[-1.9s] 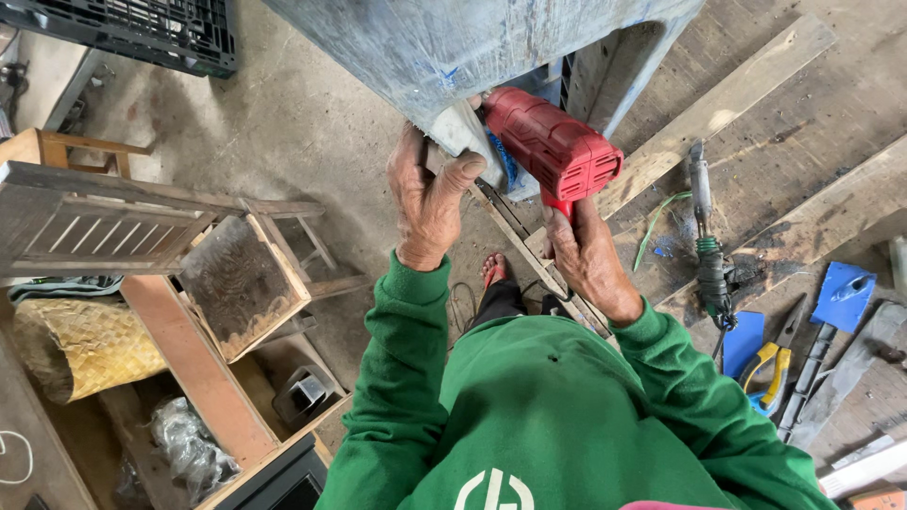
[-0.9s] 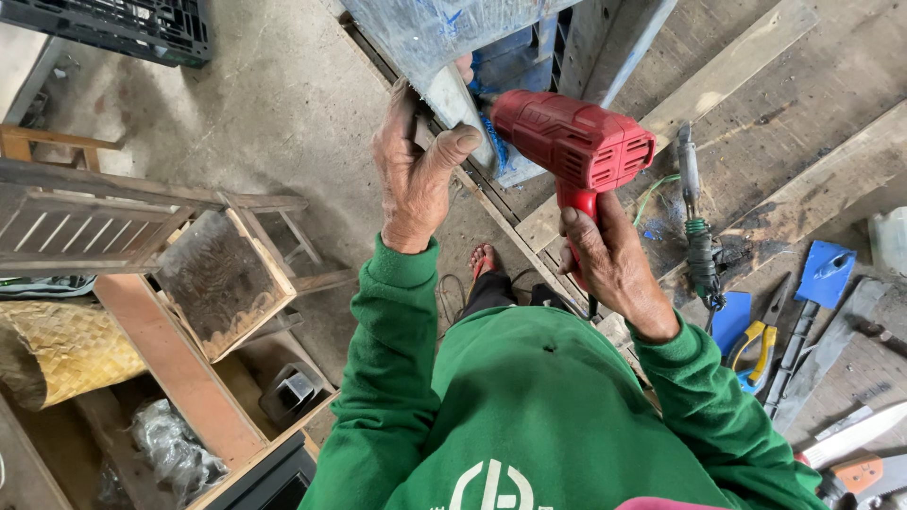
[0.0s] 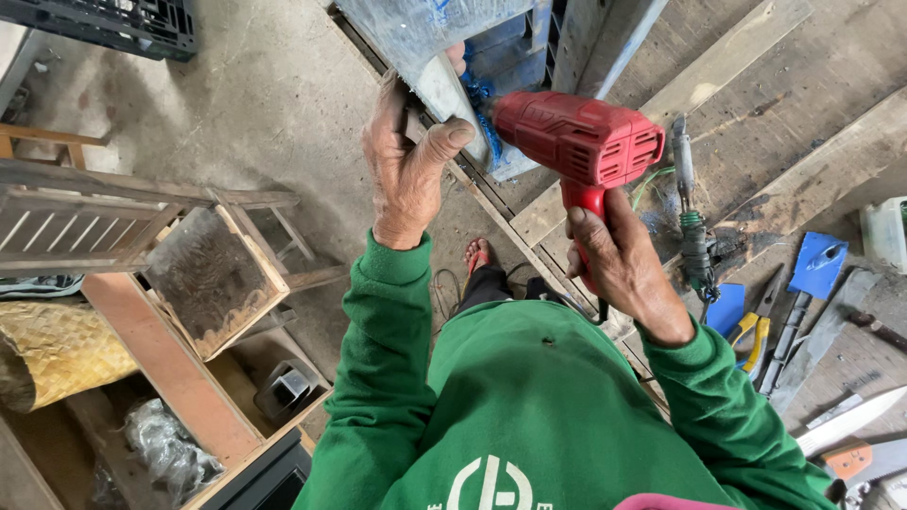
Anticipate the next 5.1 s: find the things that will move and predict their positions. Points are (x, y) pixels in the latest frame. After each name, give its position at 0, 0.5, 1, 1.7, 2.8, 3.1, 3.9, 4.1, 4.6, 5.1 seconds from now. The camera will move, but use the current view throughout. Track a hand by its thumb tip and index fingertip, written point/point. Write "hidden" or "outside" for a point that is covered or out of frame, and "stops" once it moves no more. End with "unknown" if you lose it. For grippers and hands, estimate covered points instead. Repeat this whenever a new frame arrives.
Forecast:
red heat gun: (578, 139) (582, 138) (594, 144) (603, 169) (561, 303) (528, 324) (517, 328) stops
left hand: (467, 131)/(440, 65) (466, 131)/(443, 67) (456, 139)/(435, 62) (461, 136)/(436, 67) (483, 182)/(461, 107) (481, 198)/(454, 129) (485, 190)/(452, 127) (482, 191)/(446, 124) (481, 185)/(443, 117) (480, 191)/(443, 108)
right hand: (578, 214)/(572, 195) (590, 212)/(583, 202) (604, 216)/(591, 191) (620, 238)/(603, 214) (534, 350)/(530, 337) (496, 365)/(493, 348) (482, 364)/(491, 342) (479, 365)/(488, 343) (480, 362)/(486, 342) (489, 364)/(487, 345)

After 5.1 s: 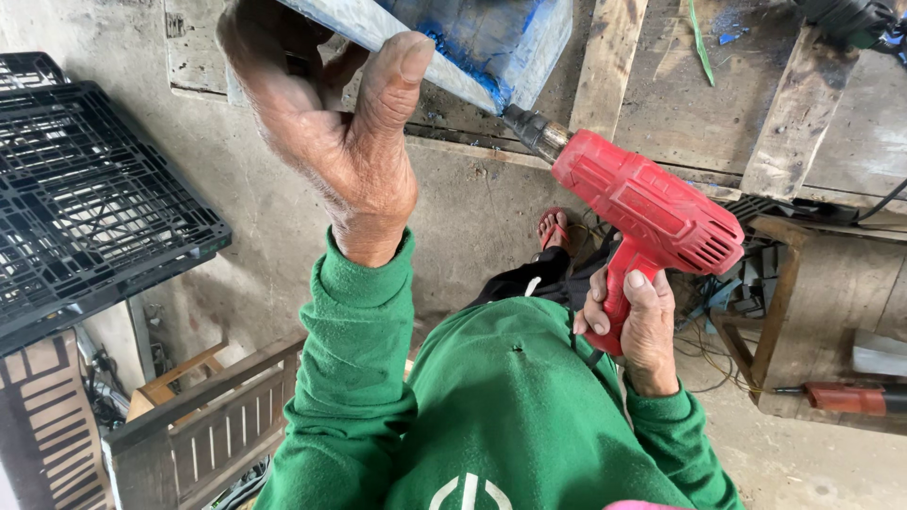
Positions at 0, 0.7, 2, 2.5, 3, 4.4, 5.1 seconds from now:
red heat gun: (643, 204) (651, 184) outside outside outside outside outside
left hand: (421, 63)/(283, 2) (413, 49)/outside outside outside outside outside outside
right hand: (636, 268)/(619, 251) (643, 261)/(624, 226) (740, 5)/(706, 20) outside (605, 44)/(599, 51) (905, 168)/outside outside

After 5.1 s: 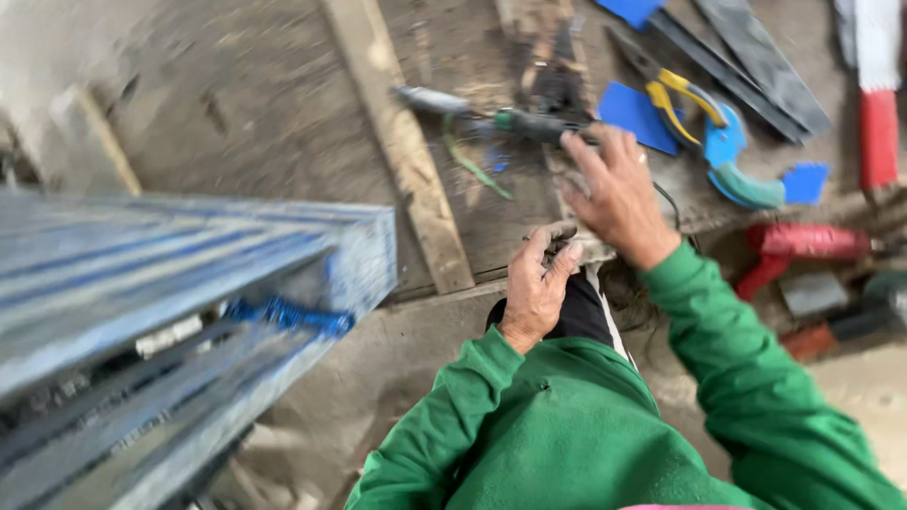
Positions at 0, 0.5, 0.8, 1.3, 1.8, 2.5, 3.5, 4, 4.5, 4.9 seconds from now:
green and black soldering iron: (507, 120) (465, 99) (443, 223) (246, 304) (229, 303) (171, 335) (131, 378) (132, 393) (105, 405) (63, 431)
left hand: (577, 249)/(573, 230) (401, 279)/(395, 262) (332, 330)/(327, 322) (372, 232)/(387, 202) (355, 224)/(368, 193) (355, 248)/(368, 214) (428, 433)/(474, 382) (287, 367)/(282, 351) (177, 368)/(184, 362) (206, 369)/(224, 344)
right hand: (562, 184)/(565, 137) (534, 91)/(556, 60) (545, 203)/(539, 153) (385, 239)/(345, 215) (367, 240)/(339, 217) (395, 270)/(301, 259) (344, 260)/(294, 243) (340, 271)/(297, 261) (332, 279)/(285, 273) (314, 286)/(259, 286)

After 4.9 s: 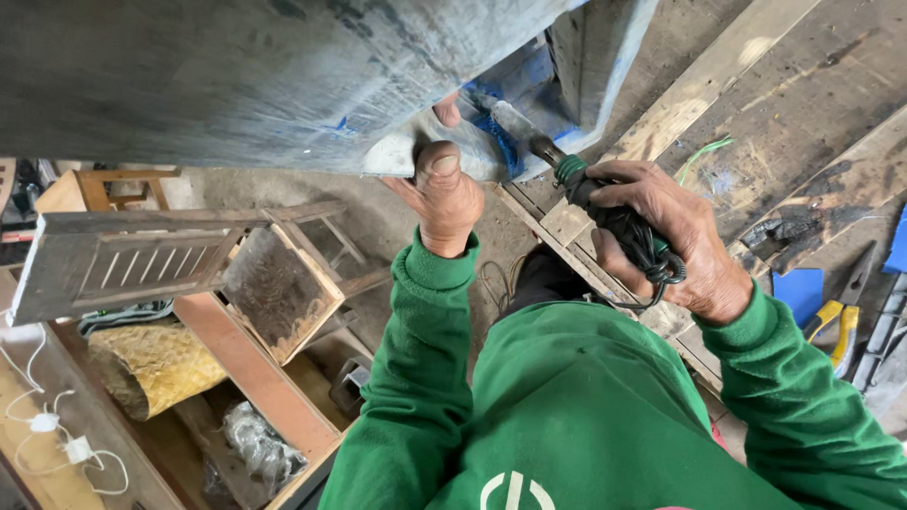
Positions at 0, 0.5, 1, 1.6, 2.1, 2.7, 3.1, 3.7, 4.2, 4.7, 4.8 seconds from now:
green and black soldering iron: (571, 170) (564, 164) (560, 163) (556, 160) (561, 156) (557, 159) (555, 157) (569, 163) (564, 166) (560, 177) (558, 178)
left hand: (448, 148)/(453, 139) (453, 136)/(442, 119) (451, 133)/(454, 130) (463, 138)/(457, 135) (465, 151)/(462, 149) (467, 151)/(463, 143) (462, 150)/(456, 141) (463, 147)/(463, 143) (469, 153)/(445, 143) (461, 148)/(443, 133) (465, 147)/(446, 134)
right hand: (604, 244)/(600, 199) (599, 237)/(591, 192) (596, 238)/(586, 191) (590, 241)/(582, 191) (597, 219)/(592, 181) (592, 234)/(582, 187) (596, 226)/(583, 182) (607, 228)/(601, 191) (604, 228)/(597, 192) (592, 249)/(583, 209) (589, 253)/(581, 211)

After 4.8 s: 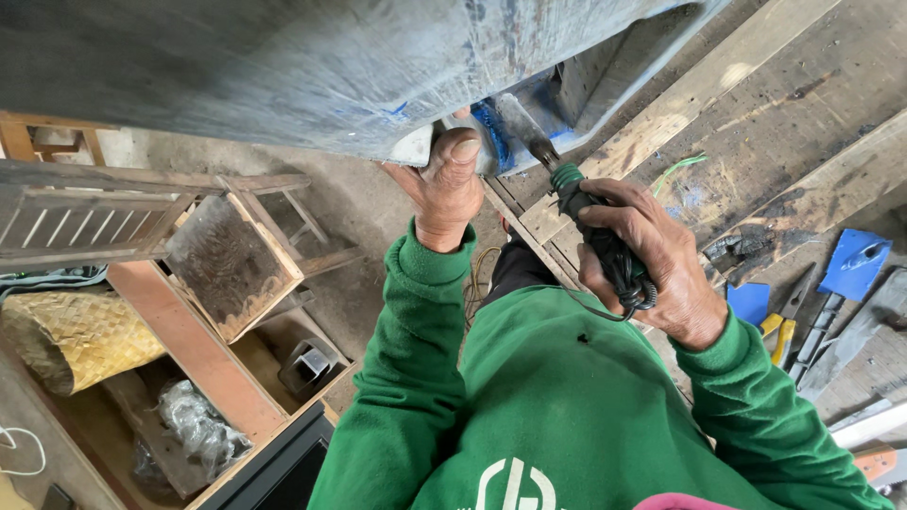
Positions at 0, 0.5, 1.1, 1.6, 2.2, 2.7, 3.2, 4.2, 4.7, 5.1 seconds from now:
green and black soldering iron: (565, 178) (574, 186) (563, 209) (571, 204) (562, 204) (574, 208) (585, 213) (600, 194) (576, 220) (576, 227)
left hand: (475, 136)/(453, 121) (476, 144)/(436, 111) (486, 126)/(476, 99) (492, 139)/(464, 83) (488, 139)/(466, 86) (485, 136)/(466, 92) (494, 134)/(475, 87) (475, 154)/(471, 114) (483, 160)/(488, 131) (481, 155)/(486, 123)
right hand: (588, 257)/(587, 215) (589, 251)/(599, 217) (563, 282)/(578, 247) (571, 271)/(596, 242) (554, 276)/(572, 246) (572, 277)/(591, 247) (590, 294)/(605, 253) (633, 286)/(635, 232) (583, 295)/(592, 261) (570, 295)/(596, 265)

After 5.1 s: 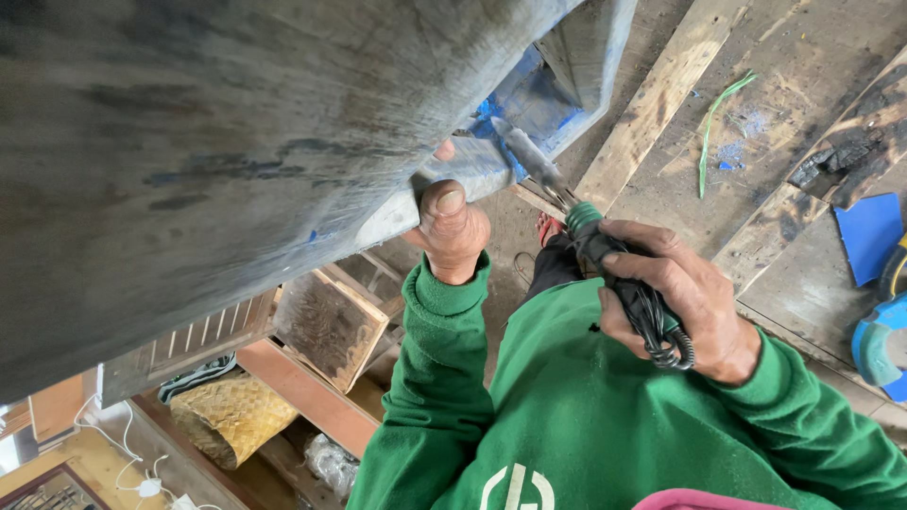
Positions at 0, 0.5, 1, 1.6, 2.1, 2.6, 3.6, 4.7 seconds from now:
green and black soldering iron: (582, 220) (576, 210) (612, 167) (602, 194) (619, 142) (600, 167) (573, 209) (566, 201)
left hand: (453, 187)/(449, 153) (455, 191)/(446, 159) (437, 182)/(415, 143) (433, 175)/(414, 132) (438, 180)/(434, 148) (436, 180)/(426, 146) (441, 185)/(427, 147) (446, 184)/(427, 143)
right hand: (601, 291)/(613, 257) (603, 287)/(605, 251) (725, 274)/(665, 190) (645, 278)/(633, 231) (696, 189)/(682, 151) (673, 260)/(649, 199) (601, 289)/(600, 252) (587, 274)/(593, 241)

